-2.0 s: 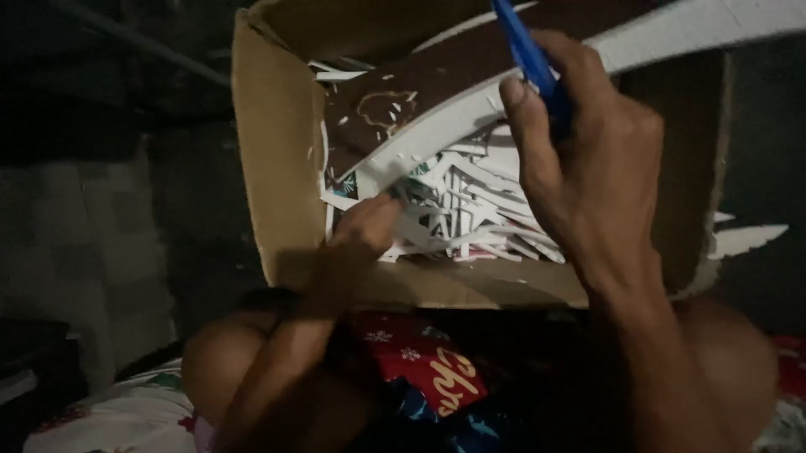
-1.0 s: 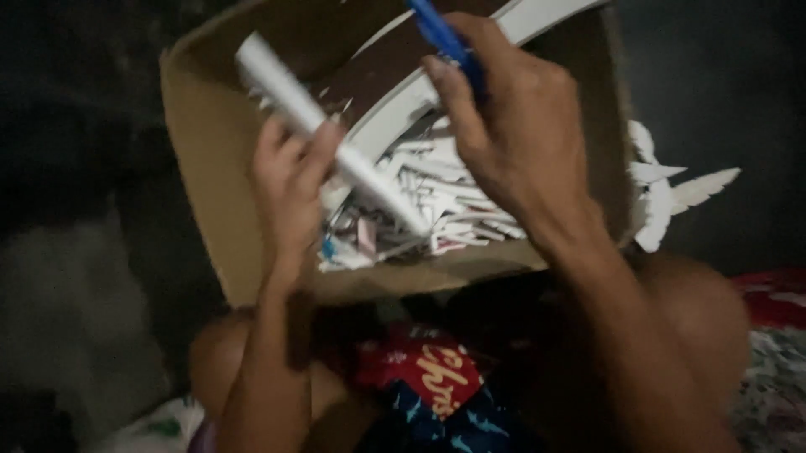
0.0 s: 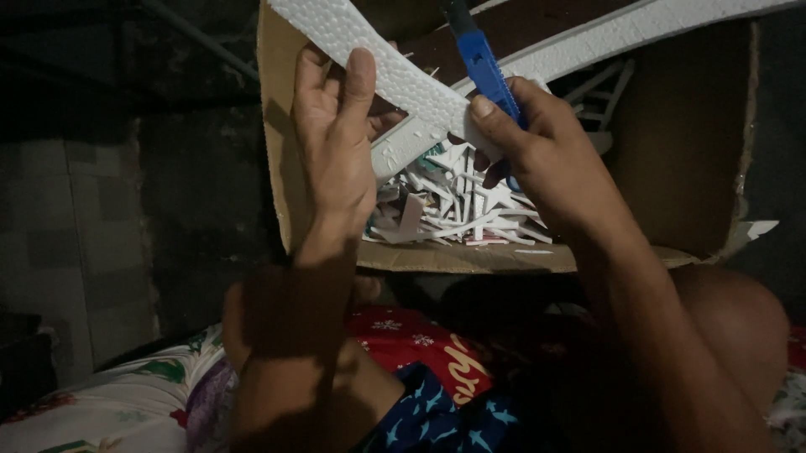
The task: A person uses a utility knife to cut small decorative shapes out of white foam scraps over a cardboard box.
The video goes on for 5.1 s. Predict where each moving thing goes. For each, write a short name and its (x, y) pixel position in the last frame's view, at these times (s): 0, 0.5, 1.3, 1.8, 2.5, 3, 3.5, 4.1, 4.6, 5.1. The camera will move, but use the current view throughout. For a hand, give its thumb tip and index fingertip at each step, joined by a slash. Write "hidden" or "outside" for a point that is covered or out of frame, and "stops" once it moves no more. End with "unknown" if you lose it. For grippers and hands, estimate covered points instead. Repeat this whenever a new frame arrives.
blue utility knife: (482, 69) (550, 44) (582, 49) (787, 27) outside outside outside outside outside (790, 1)
short curved foam strip: (401, 79) (473, 51) (441, 142) (465, 181) (465, 181) (465, 181) (465, 181) (465, 181) hidden hidden
wing-shaped foam cutout: hidden hidden hidden hidden hidden hidden hidden hidden (585, 83) (495, 55)
long curved white foam strip: (567, 50) (567, 50) (567, 50) (567, 50) (777, 13) outside (737, 37) (694, 31) outside outside
long brown foam strip: (529, 25) (529, 25) (529, 25) (529, 25) (662, 3) outside outside outside outside outside
left hand: (364, 58)/(355, 44) (344, 59)/(355, 34) (313, 59)/(347, 86) (453, 107)/(459, 102) (548, 142)/(544, 139) (512, 154)/(520, 113) (546, 192)/(542, 189) (547, 151)/(540, 151) (485, 83)/(483, 84) (405, 55)/(408, 41)
right hand: (474, 102)/(474, 121) (536, 65)/(524, 54) (553, 63)/(552, 65) outside/(773, 3) outside outside outside outside outside (763, 55)/(757, 42)

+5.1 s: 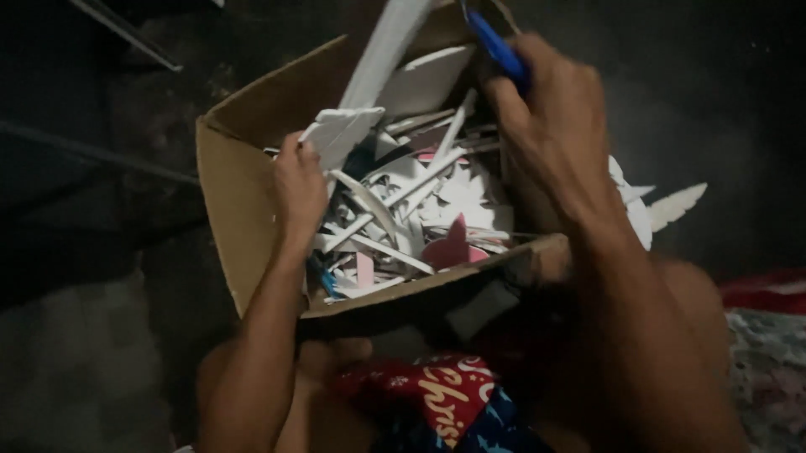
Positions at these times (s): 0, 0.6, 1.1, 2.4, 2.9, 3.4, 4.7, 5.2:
blue utility knife: (497, 48) (457, 34) outside (367, 136) (363, 113) (408, 96) (328, 128) (326, 126)
pointed white foam piece: hidden hidden hidden (314, 169) (293, 139) (363, 171) (316, 154) (323, 158)
wing-shaped foam cutout: (340, 132) hidden hidden (475, 196) stops
long curved white foam strip: (390, 44) (479, 70) stops
long brown foam strip: (359, 38) (419, 75) stops
left hand: (306, 147)/(310, 137) (390, 207)/(408, 191) (417, 181)/(415, 179) (294, 167)/(294, 160) (303, 160)/(300, 154) (328, 191)/(340, 169) (305, 154)/(305, 144) (318, 162)/(316, 149)
right hand: (499, 83)/(500, 75) (460, 61)/(454, 50) (469, 28)/(462, 10) (353, 170)/(358, 162) (342, 151)/(353, 147) (375, 146)/(393, 116) (341, 162)/(334, 115) (337, 159)/(330, 112)

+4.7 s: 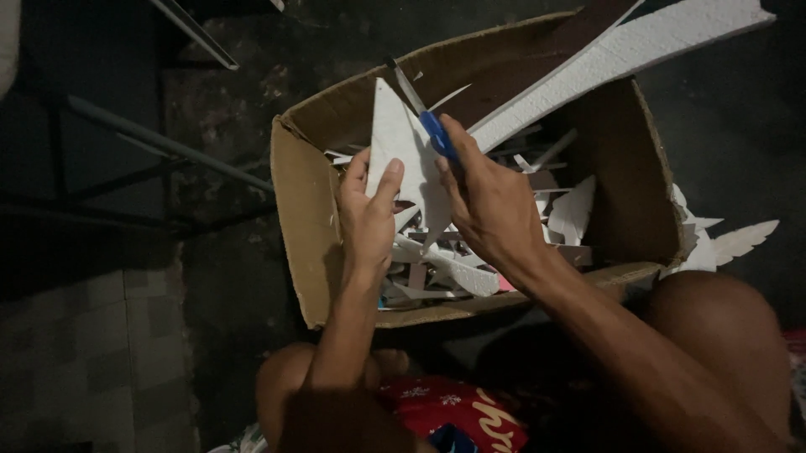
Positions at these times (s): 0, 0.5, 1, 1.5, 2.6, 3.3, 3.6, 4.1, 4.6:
blue utility knife: (435, 131) (434, 129) (426, 136) (417, 169) (520, 161) (476, 157) (432, 137) (404, 128) (396, 156)
pointed white foam piece: (405, 157) (412, 161) (408, 164) (382, 155) (445, 232) (381, 141) (374, 142) (378, 141) (353, 140)
left hand: (399, 156)/(392, 147) (410, 165)/(403, 152) (405, 167)/(397, 153) (368, 157)/(361, 144) (447, 229)/(437, 162) (378, 155)/(376, 156) (383, 160)/(383, 163) (394, 170)/(389, 194) (373, 161)/(376, 170)
right hand: (443, 167)/(442, 118) (440, 163)/(440, 115) (440, 178)/(434, 126) (439, 207)/(425, 162) (495, 191)/(510, 164) (448, 180)/(461, 180) (432, 166)/(433, 123) (416, 166)/(418, 116) (414, 187)/(401, 148)

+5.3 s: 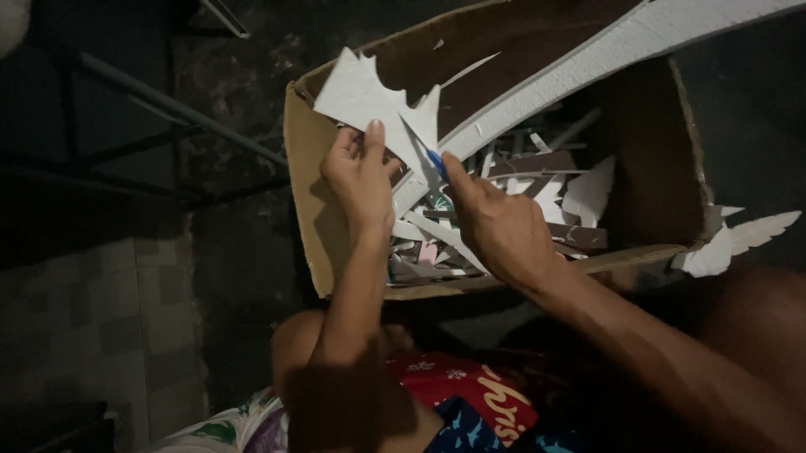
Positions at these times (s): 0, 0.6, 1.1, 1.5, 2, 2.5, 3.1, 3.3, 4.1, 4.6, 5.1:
blue utility knife: (436, 161) (460, 219) (525, 118) (563, 37) (487, 74) (439, 116) (419, 132) (407, 151) (461, 233) (474, 127) (458, 101)
pointed white foam piece: (375, 107) (297, 81) (389, 116) (428, 107) (448, 195) (409, 147) (402, 136) (386, 136) (332, 126) (427, 149) (430, 149)
left hand: (378, 122)/(382, 128) (303, 87)/(298, 92) (396, 119)/(377, 139) (370, 140)/(380, 111) (436, 169)/(464, 166) (386, 124)/(423, 126) (388, 127)/(400, 114) (369, 122)/(394, 117) (294, 105)/(308, 80) (401, 114)/(431, 96) (405, 124)/(431, 106)
right hand: (459, 195)/(443, 155) (487, 277)/(475, 240) (513, 137)/(516, 117) (541, 67)/(560, 42) (476, 113)/(481, 81) (449, 165)/(451, 100) (433, 183)/(424, 120) (427, 203)/(414, 141) (499, 284)/(468, 224) (481, 162)/(483, 110) (467, 137)/(473, 84)

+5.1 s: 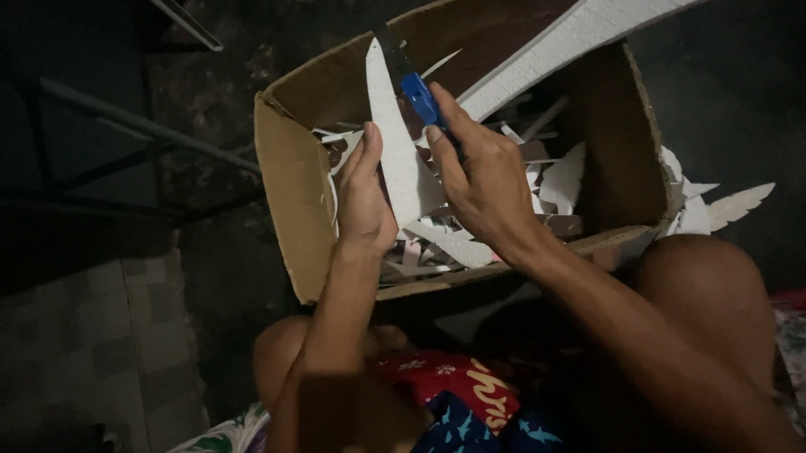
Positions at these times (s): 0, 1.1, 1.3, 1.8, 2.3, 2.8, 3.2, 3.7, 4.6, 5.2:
blue utility knife: (419, 99) (415, 110) (414, 118) (408, 133) (415, 154) (422, 167) (422, 183) (425, 196) (437, 225) (476, 152)
pointed white foam piece: (399, 148) (396, 152) (395, 152) (390, 150) (387, 146) (386, 145) (372, 141) (364, 136) (340, 133) (376, 135)
left hand: (371, 125)/(398, 105) (369, 127)/(395, 109) (367, 128)/(391, 108) (367, 124)/(376, 105) (358, 126)/(373, 111) (357, 121)/(376, 107) (343, 118)/(374, 93) (332, 112)/(362, 87) (303, 103)/(333, 80) (346, 113)/(374, 113)
right hand: (432, 134)/(433, 81) (431, 144)/(428, 94) (430, 152)/(426, 102) (427, 168)/(420, 123) (436, 186)/(427, 144) (439, 196)/(431, 155) (443, 212)/(434, 169) (449, 223)/(437, 179) (465, 251)/(447, 210) (468, 186)/(479, 147)

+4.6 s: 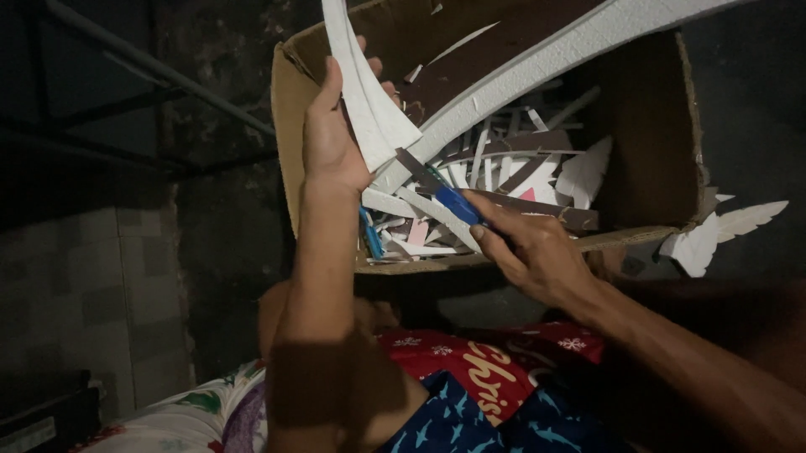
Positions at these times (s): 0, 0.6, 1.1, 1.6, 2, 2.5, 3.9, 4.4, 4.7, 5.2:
blue utility knife: (456, 205) (508, 132) (490, 92) (433, 96) (434, 85) (419, 101) (421, 90) (461, 78) (459, 71) (453, 83)
pointed white foam piece: (365, 97) (404, 103) (402, 123) (392, 109) (396, 84) (384, 83) (399, 73) (407, 111) (414, 116) (411, 107)
left hand: (331, 59)/(363, 39) (378, 75)/(404, 79) (376, 101)/(398, 96) (377, 111)/(383, 99) (389, 108)/(387, 92) (376, 104)/(369, 88) (399, 101)/(386, 85) (389, 95)/(388, 86) (399, 98)/(400, 85) (396, 98)/(395, 86)
right hand: (483, 235)/(468, 191) (496, 167)/(511, 128) (475, 120)/(493, 84) (439, 124)/(441, 76) (442, 115)/(448, 65) (431, 144)/(435, 89) (442, 146)/(438, 89) (466, 119)/(476, 60) (471, 103)/(475, 58) (467, 111)/(469, 72)

